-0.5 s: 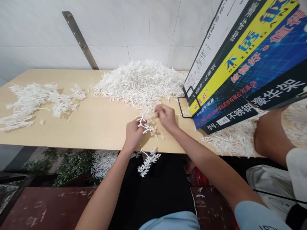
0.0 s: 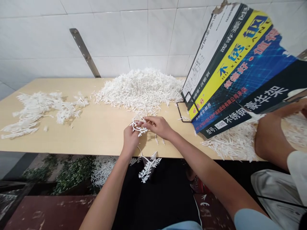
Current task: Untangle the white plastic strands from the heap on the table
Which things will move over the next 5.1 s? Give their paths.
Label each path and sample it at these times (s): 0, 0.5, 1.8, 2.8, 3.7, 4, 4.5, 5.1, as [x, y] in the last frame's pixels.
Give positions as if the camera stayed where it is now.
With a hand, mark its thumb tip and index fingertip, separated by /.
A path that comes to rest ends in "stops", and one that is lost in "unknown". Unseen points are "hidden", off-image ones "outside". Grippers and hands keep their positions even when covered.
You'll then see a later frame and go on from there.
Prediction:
white branched plastic sprig: [142, 144] [144, 145] [147, 148] [148, 149] [146, 149] [147, 147] [146, 150] [147, 150]
left hand: [141, 123]/[145, 124] [141, 124]/[143, 126] [147, 129]/[147, 135] [148, 132]/[148, 137] [147, 128]/[148, 134] [148, 129]/[149, 133] [148, 130]/[147, 136] [148, 131]/[148, 137]
right hand: [143, 124]/[142, 122] [159, 106]/[158, 112] [155, 111]/[158, 119] [163, 103]/[160, 113] [151, 115]/[156, 120] [153, 112]/[156, 119] [153, 111]/[151, 112] [154, 112]/[154, 115]

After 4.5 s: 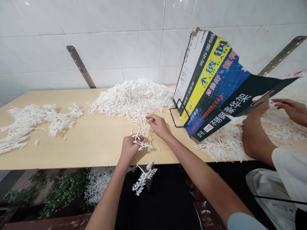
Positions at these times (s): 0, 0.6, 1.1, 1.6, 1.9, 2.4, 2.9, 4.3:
left hand: [142, 137]/[142, 143] [143, 139]/[143, 144] [137, 132]/[140, 130] unknown
right hand: [147, 119]/[145, 120] [148, 120]/[148, 122] [148, 121]/[143, 120] [139, 134]/[134, 134] [143, 125]/[141, 124] [144, 130]/[139, 131] [142, 126]/[142, 125] [144, 124]/[146, 120]

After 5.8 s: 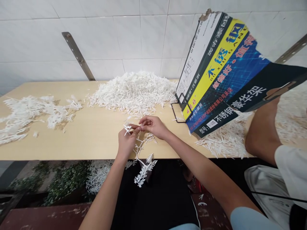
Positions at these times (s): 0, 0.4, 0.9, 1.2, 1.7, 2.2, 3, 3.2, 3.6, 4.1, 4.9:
white branched plastic sprig: [139, 151] [138, 151] [125, 157] [119, 182] [83, 220] [113, 194] [160, 186] [155, 211] [168, 179] [152, 186] [138, 163]
left hand: [140, 127]/[140, 128] [137, 129]/[134, 131] [125, 129]/[127, 130] [116, 150]/[123, 153] [75, 197]/[89, 195] [99, 162]/[105, 165] [145, 188]/[146, 159] [157, 194]/[157, 177] [147, 213]/[153, 211] [118, 195]/[124, 194] [131, 172]/[122, 158]
right hand: [140, 128]/[140, 124] [144, 119]/[144, 117] [147, 116]/[144, 117] [143, 123]/[140, 126] [109, 184]/[99, 173] [128, 185]/[126, 182] [142, 182]/[136, 178] [151, 176]/[144, 176] [167, 173]/[163, 181] [184, 184]/[181, 186] [145, 168]/[140, 170]

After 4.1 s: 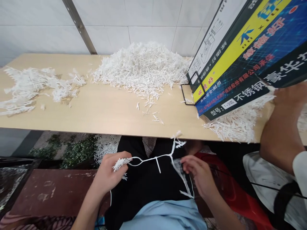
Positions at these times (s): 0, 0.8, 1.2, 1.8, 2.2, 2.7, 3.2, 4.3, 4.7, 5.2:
white branched plastic sprig: [156, 160] [145, 138] [151, 134] [143, 128] [143, 125] [137, 121] stops
left hand: [125, 164]/[130, 164] [138, 145]/[129, 132] [147, 141]/[147, 134] [147, 128]/[148, 130] [148, 112]/[142, 123] [144, 110]/[140, 120] [143, 112]/[143, 118] [138, 109]/[137, 116] [140, 108]/[136, 118] [140, 108]/[141, 115]
right hand: [186, 161]/[183, 162] [151, 143]/[146, 144] [149, 140]/[145, 142] [152, 136]/[150, 134] [163, 123]/[158, 117] [146, 111]/[142, 111] [173, 85]/[167, 94] [149, 111]/[142, 109] [149, 110]/[143, 105] [149, 110]/[143, 105]

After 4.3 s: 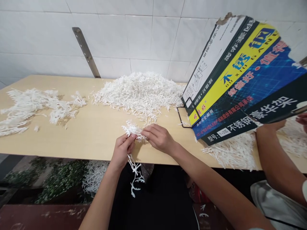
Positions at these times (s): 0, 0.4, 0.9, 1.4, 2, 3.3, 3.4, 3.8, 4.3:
white branched plastic sprig: [134, 147] [136, 147] [136, 147] [138, 149] [135, 149] [140, 147] [140, 147] [140, 147] [133, 148]
left hand: [136, 134]/[135, 141] [138, 133]/[133, 143] [138, 133]/[139, 140] [145, 139]/[144, 144] [138, 133]/[139, 139] [143, 136]/[142, 144] [141, 136]/[141, 144] [141, 137]/[141, 145] [130, 134]/[134, 143]
right hand: [147, 135]/[140, 134] [148, 135]/[141, 130] [147, 136]/[141, 130] [156, 121]/[154, 128] [152, 128]/[149, 124] [160, 117]/[157, 114] [164, 115]/[161, 111] [161, 119]/[159, 111] [165, 131]/[165, 134]

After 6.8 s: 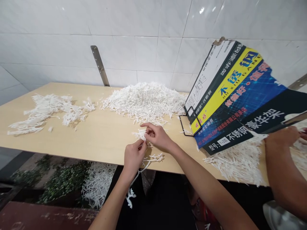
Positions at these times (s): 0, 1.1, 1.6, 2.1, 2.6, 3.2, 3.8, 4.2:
left hand: [146, 141]/[144, 150] [147, 140]/[144, 148] [151, 143]/[142, 154] [147, 142]/[136, 154] [150, 143]/[141, 154] [149, 144]/[145, 155] [149, 145]/[146, 154] [145, 143]/[145, 147]
right hand: [145, 135]/[140, 128] [151, 126]/[154, 129] [151, 124]/[155, 129] [166, 114]/[165, 120] [157, 120]/[155, 118] [147, 132]/[149, 134] [150, 125]/[148, 126] [146, 138]/[141, 134]

